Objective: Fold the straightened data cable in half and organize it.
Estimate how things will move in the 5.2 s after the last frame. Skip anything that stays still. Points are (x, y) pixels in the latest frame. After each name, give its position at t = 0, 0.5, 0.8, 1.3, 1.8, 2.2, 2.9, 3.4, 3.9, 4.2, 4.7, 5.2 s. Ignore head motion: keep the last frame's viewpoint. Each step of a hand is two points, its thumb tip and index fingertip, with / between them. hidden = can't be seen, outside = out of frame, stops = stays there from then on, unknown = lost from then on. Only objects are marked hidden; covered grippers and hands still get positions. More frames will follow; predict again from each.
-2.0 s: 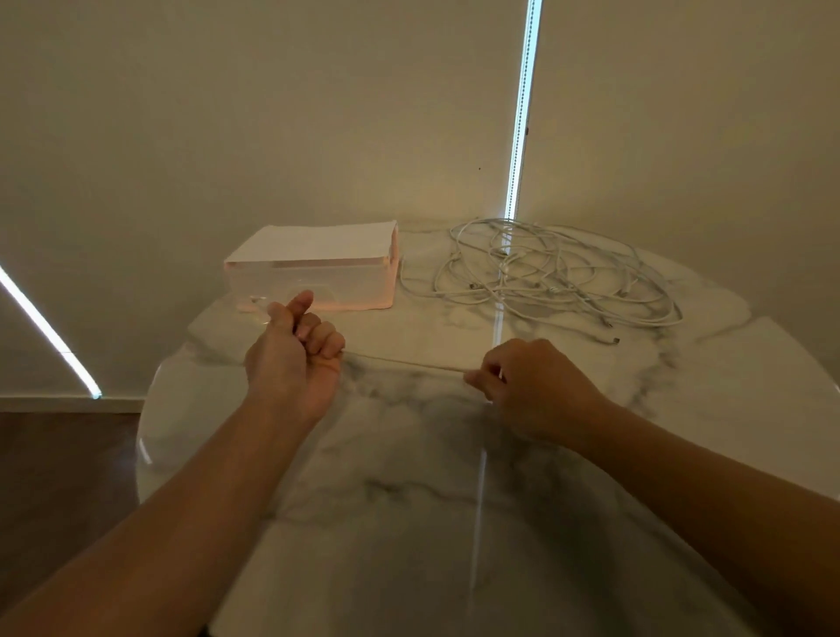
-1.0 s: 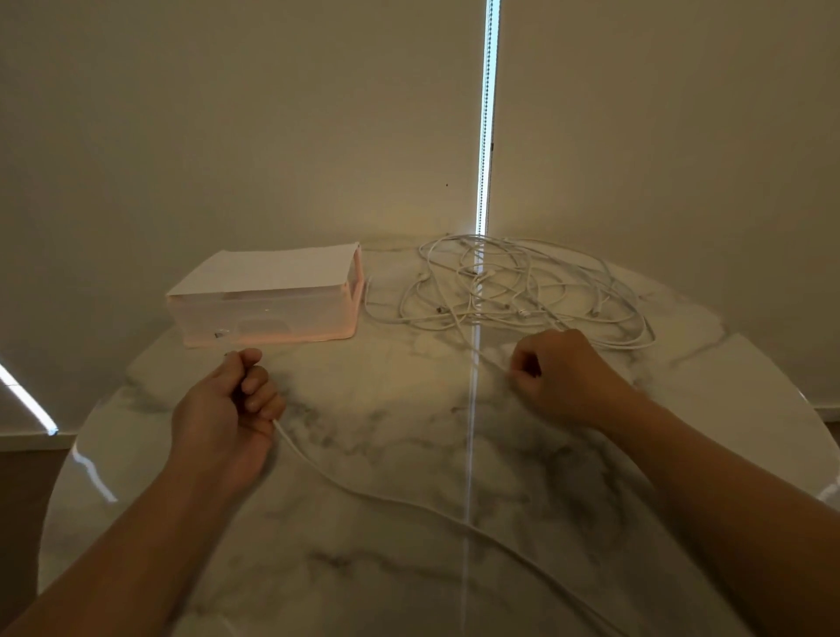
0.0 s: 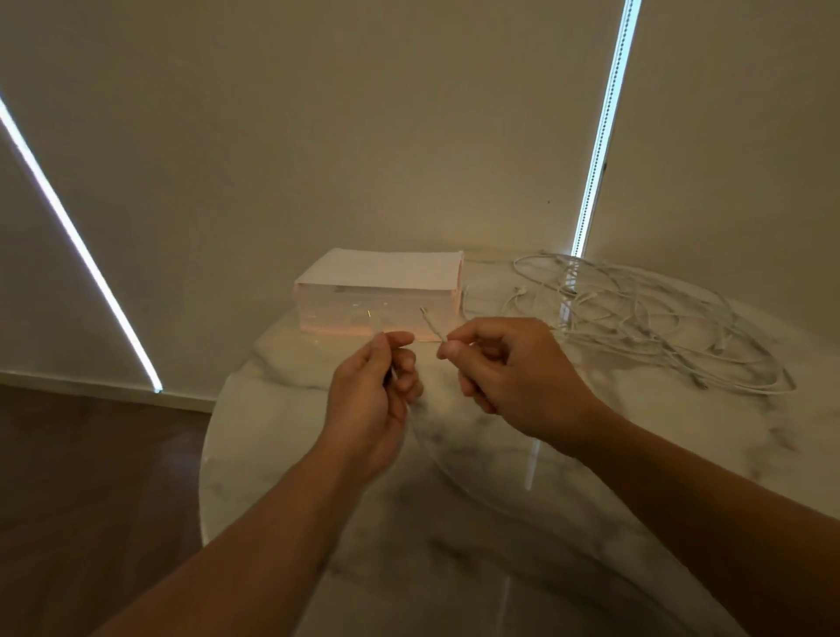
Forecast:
white data cable: (492, 507) (460, 494) (459, 493) (422, 448) (493, 501) (387, 421) (410, 456) (419, 449) (407, 472) (494, 556) (487, 554) (486, 555)
white data cable: (440, 336) (505, 337) (505, 337) (508, 355) (505, 358) (537, 375) (577, 424) (593, 429) (584, 406) (584, 465) (585, 460) (587, 426)
left hand: (382, 338)/(413, 340) (389, 335)/(428, 340) (389, 332)/(424, 349) (371, 340)/(394, 350) (345, 344)/(362, 351) (332, 363)/(328, 348) (295, 354)/(285, 342) (249, 347)/(240, 339) (274, 340)/(276, 339) (265, 351)/(255, 353) (270, 352)/(260, 353) (271, 352)/(262, 353)
right hand: (449, 344)/(443, 359) (403, 350)/(392, 381) (400, 349)/(392, 372) (398, 379)/(413, 412) (382, 394)/(413, 423) (397, 422)/(438, 444) (454, 491)/(488, 497) (489, 504)/(501, 493) (501, 492)/(522, 506) (567, 376)/(599, 388) (611, 321)/(610, 315) (631, 255)/(611, 256)

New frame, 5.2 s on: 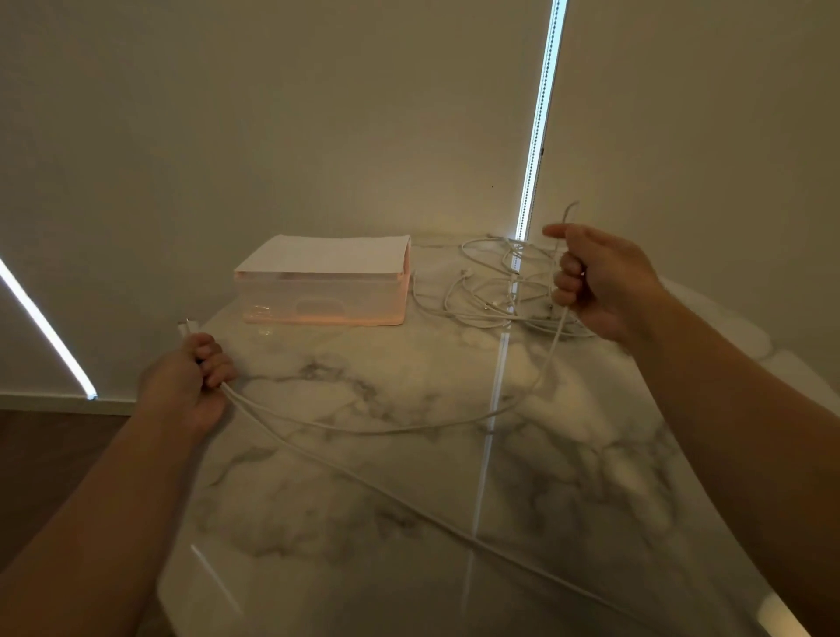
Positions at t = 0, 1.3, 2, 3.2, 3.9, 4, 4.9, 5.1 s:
white data cable: (440, 524) (438, 513) (313, 452) (314, 481) (256, 456) (256, 457) (415, 517) (427, 525)
white data cable: (525, 394) (496, 450) (546, 445) (510, 468) (518, 475) (520, 474) (436, 520) (448, 526)
left hand: (211, 343)/(201, 344) (217, 340)/(206, 343) (224, 335)/(213, 341) (230, 335)/(200, 358) (370, 489)/(370, 507) (373, 492)/(373, 512) (337, 467)/(298, 498) (333, 473)/(292, 505)
right hand: (560, 234)/(542, 235) (478, 425)/(489, 431) (237, 373)/(263, 391) (373, 502)/(371, 504) (387, 497)/(383, 493) (389, 500)/(385, 493) (497, 550)/(508, 546) (525, 548)/(535, 550)

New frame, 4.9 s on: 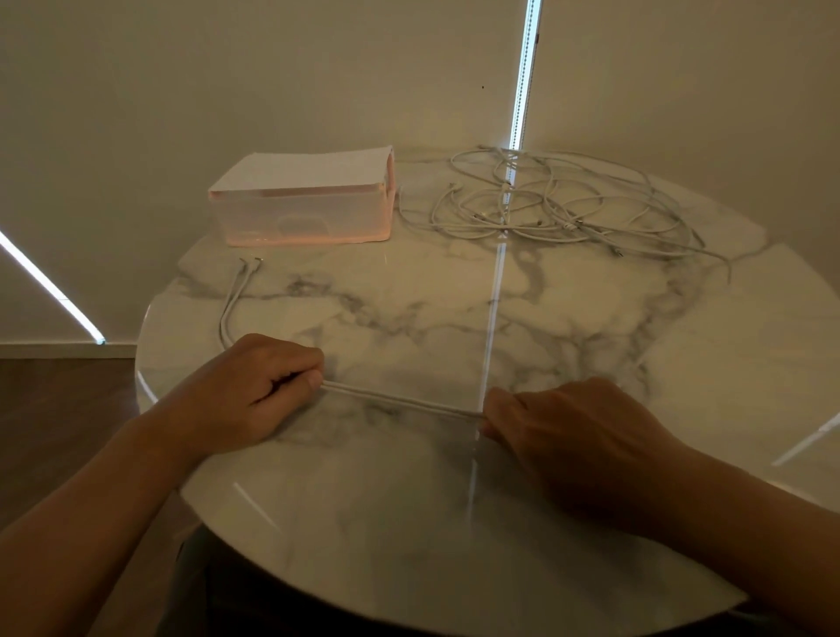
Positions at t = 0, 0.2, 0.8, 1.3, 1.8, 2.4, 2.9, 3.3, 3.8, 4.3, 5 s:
white data cable: (400, 403) (412, 410) (424, 407) (411, 385) (400, 404) (511, 445) (333, 421) (474, 439) (423, 410) (438, 432) (484, 402)
white data cable: (420, 405) (431, 410) (445, 409) (433, 388) (421, 407) (517, 444) (312, 411) (488, 442) (443, 415) (445, 428) (498, 405)
left hand: (324, 365)/(290, 394) (321, 370)/(285, 399) (310, 361)/(272, 388) (271, 320)/(233, 352) (249, 352)/(224, 384) (505, 446)/(508, 422) (526, 443)/(500, 464) (401, 412)/(364, 436) (292, 360)/(248, 392) (375, 355)/(390, 347) (416, 374)/(386, 388)
right hand: (475, 422)/(488, 424) (501, 421)/(513, 427) (537, 437)/(564, 453) (550, 417)/(583, 452) (565, 439)/(566, 446) (527, 466)/(525, 443) (542, 456)/(574, 462) (549, 458)/(547, 448) (585, 457)/(572, 445) (552, 451)/(533, 428) (575, 427)/(572, 420)

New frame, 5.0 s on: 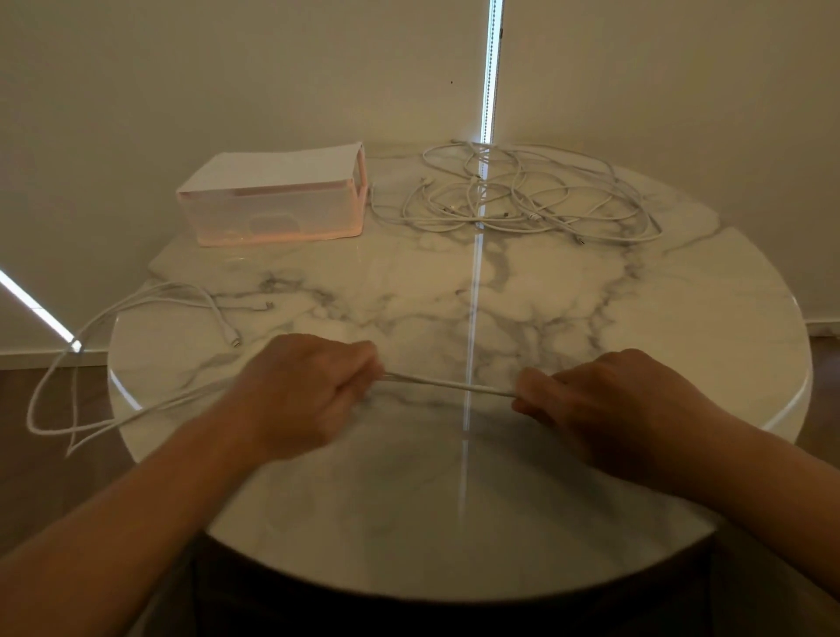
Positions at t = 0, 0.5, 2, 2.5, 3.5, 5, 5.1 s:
white data cable: (444, 384) (430, 379) (341, 370) (325, 373) (399, 387) (471, 371) (476, 373)
white data cable: (457, 386) (443, 381) (369, 370) (325, 373) (412, 387) (482, 368) (486, 370)
left hand: (379, 360)/(351, 375) (338, 348)/(307, 372) (298, 353)/(278, 387) (324, 374)/(296, 415) (247, 357)/(227, 380) (195, 322)/(268, 352) (205, 302)/(248, 308)
right hand: (526, 402)/(529, 398) (535, 402)/(520, 389) (378, 393)/(397, 317) (350, 409)/(351, 399) (560, 413)/(560, 417) (284, 375)/(309, 393) (293, 388)/(314, 408)

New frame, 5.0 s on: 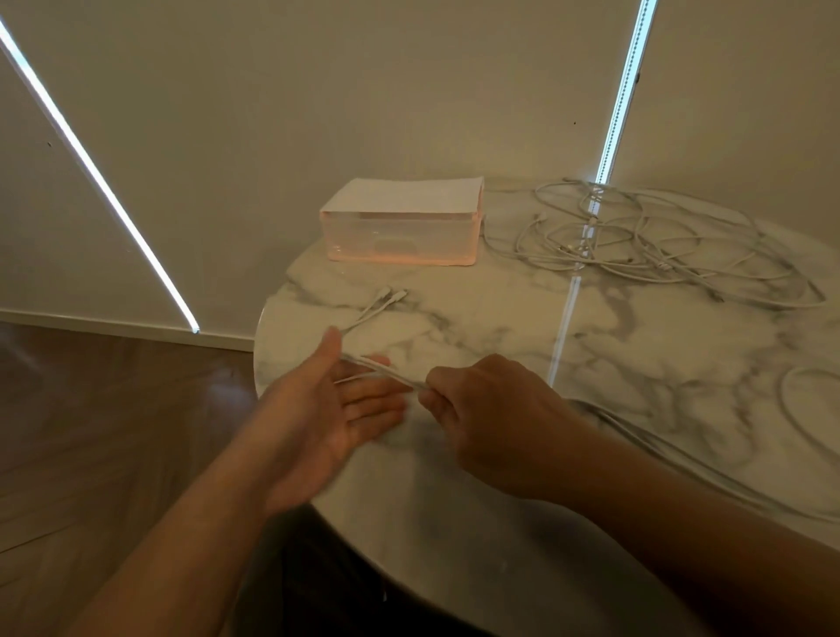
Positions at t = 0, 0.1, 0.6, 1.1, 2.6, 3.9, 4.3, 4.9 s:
white data cable: (617, 426) (615, 427) (441, 382) (446, 382) (448, 427) (439, 439) (438, 432) (440, 432)
white data cable: (630, 424) (628, 426) (444, 382) (449, 382) (452, 428) (441, 440) (441, 432) (442, 432)
white data cable: hidden hidden hidden hidden hidden (582, 169) (588, 159) (608, 275)
left hand: (348, 332)/(399, 369) (350, 313)/(388, 325) (385, 265)/(392, 258) (392, 251)/(395, 248) (394, 258)/(397, 259) (400, 248)/(411, 259) stops
right hand: (419, 394)/(444, 416) (426, 408)/(444, 431) (480, 469)/(492, 485) (476, 459)/(483, 472) (469, 483)/(533, 460) (614, 155)/(605, 150) (609, 121)/(603, 117) (452, 267)/(459, 290)

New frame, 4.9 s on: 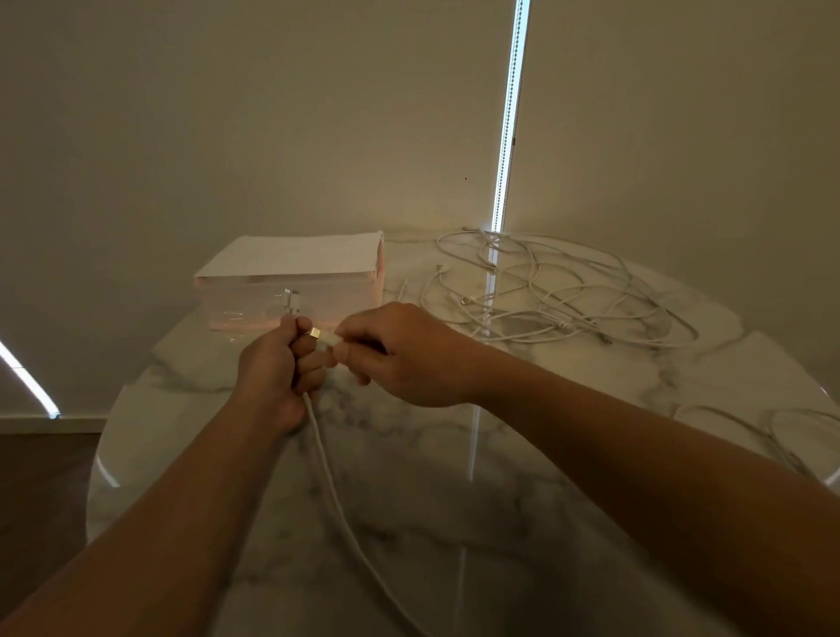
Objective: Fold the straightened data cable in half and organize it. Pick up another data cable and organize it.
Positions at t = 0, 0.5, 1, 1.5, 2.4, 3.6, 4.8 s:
white data cable: (505, 339) (472, 334) (446, 350) (469, 342) (457, 353) (456, 357) (422, 317)
left hand: (292, 316)/(306, 330) (298, 311)/(320, 322) (297, 311)/(334, 328) (318, 313)/(347, 332) (294, 308)/(331, 319) (310, 307)/(346, 316) (280, 325)/(274, 321)
right hand: (343, 343)/(355, 366) (351, 312)/(343, 347) (327, 281)/(336, 318) (330, 293)/(330, 306) (343, 320)/(338, 351) (329, 334)/(325, 345) (473, 291)/(487, 294)

